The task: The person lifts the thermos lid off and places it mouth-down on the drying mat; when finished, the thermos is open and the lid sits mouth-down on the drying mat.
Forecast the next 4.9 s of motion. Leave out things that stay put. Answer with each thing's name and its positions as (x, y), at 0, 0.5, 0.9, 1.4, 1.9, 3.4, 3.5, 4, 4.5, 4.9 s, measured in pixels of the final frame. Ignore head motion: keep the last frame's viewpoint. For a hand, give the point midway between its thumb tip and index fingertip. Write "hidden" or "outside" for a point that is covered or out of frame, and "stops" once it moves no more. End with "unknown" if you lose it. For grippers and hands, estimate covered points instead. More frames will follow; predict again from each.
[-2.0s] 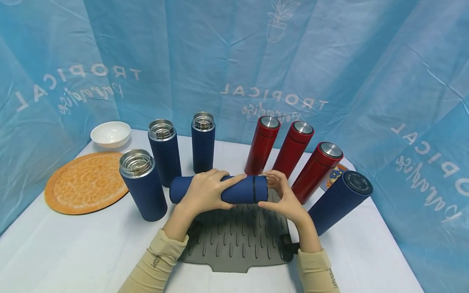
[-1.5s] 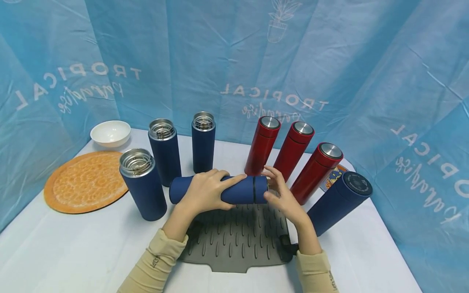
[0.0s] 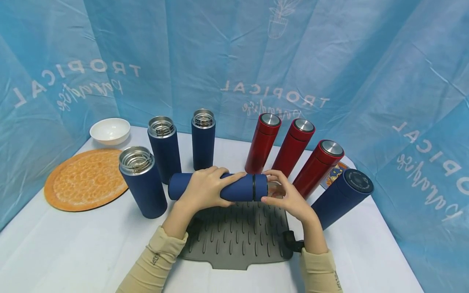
blue thermos body: (212, 187) (212, 187) (211, 187) (211, 187) (213, 187) (217, 176) (222, 172) (230, 155) (233, 157) (233, 153)
blue lid with steel top: (261, 187) (261, 190) (260, 188) (261, 188) (263, 190) (275, 183) (274, 183) (271, 184) stops
left hand: (234, 188) (236, 189) (234, 188) (234, 189) (236, 189) (230, 174) (228, 169) (231, 150) stops
right hand: (258, 183) (258, 181) (257, 180) (256, 183) (259, 180) (268, 180) (267, 180) (263, 182) stops

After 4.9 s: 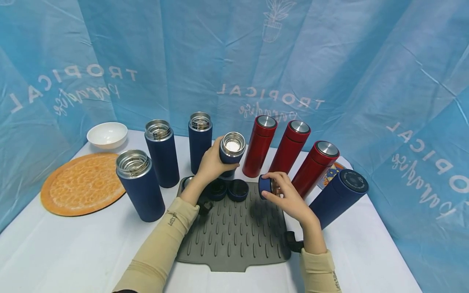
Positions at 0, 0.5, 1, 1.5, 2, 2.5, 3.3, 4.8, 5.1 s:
left hand: (227, 150) (226, 140) (224, 137) (221, 149) (210, 174) (204, 180) stops
right hand: (257, 184) (256, 185) (255, 186) (254, 185) (257, 187) (253, 190) (251, 184) (254, 140) (257, 135)

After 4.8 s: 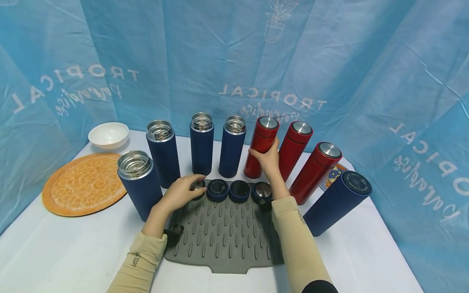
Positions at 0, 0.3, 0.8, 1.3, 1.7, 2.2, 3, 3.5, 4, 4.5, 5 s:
glossy red thermos body: (259, 151) (263, 146) (266, 158) (252, 170) (262, 193) (256, 199) (249, 200) (252, 198) (261, 193) (259, 193) (263, 193)
red lid with steel top: (267, 125) (273, 120) (267, 118) (234, 153) (224, 177) (214, 186) (210, 189) (211, 190) (218, 186) (216, 188) (221, 186)
left hand: (202, 182) (202, 182) (202, 182) (202, 182) (206, 168) (217, 174) (209, 177) (209, 177) (217, 184) (213, 181) (214, 185)
right hand: (256, 141) (258, 136) (259, 141) (243, 166) (237, 184) (229, 192) (223, 195) (225, 194) (233, 188) (232, 190) (236, 189)

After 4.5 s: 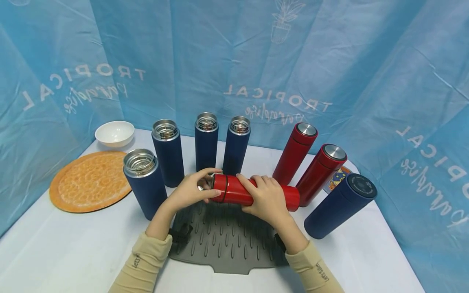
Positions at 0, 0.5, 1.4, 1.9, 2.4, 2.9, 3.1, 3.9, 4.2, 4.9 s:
glossy red thermos body: (262, 194) (266, 194) (264, 194) (265, 194) (265, 194) (265, 193) (265, 192) (267, 182) (268, 177) (279, 167)
red lid with steel top: (219, 188) (224, 186) (220, 187) (222, 186) (222, 187) (220, 185) (220, 185) (206, 191) (199, 208) (195, 214)
left hand: (216, 181) (217, 185) (216, 175) (218, 182) (219, 184) (217, 180) (217, 179) (206, 190) (198, 210) (194, 215)
right hand: (235, 190) (240, 189) (238, 191) (238, 190) (239, 190) (239, 189) (239, 188) (250, 175) (256, 171) (271, 157)

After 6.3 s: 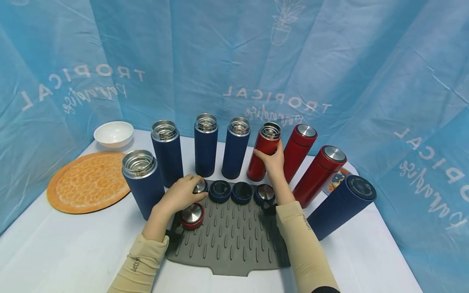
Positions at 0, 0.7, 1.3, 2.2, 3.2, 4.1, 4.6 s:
matte red thermos with lid: (297, 152) (297, 152) (294, 154) (293, 152) (267, 167) (262, 192) (261, 190)
left hand: (201, 188) (201, 189) (201, 190) (202, 191) (202, 190) (220, 178) (220, 178)
right hand: (260, 142) (279, 144) (291, 148) (292, 147) (263, 163) (236, 188) (235, 187)

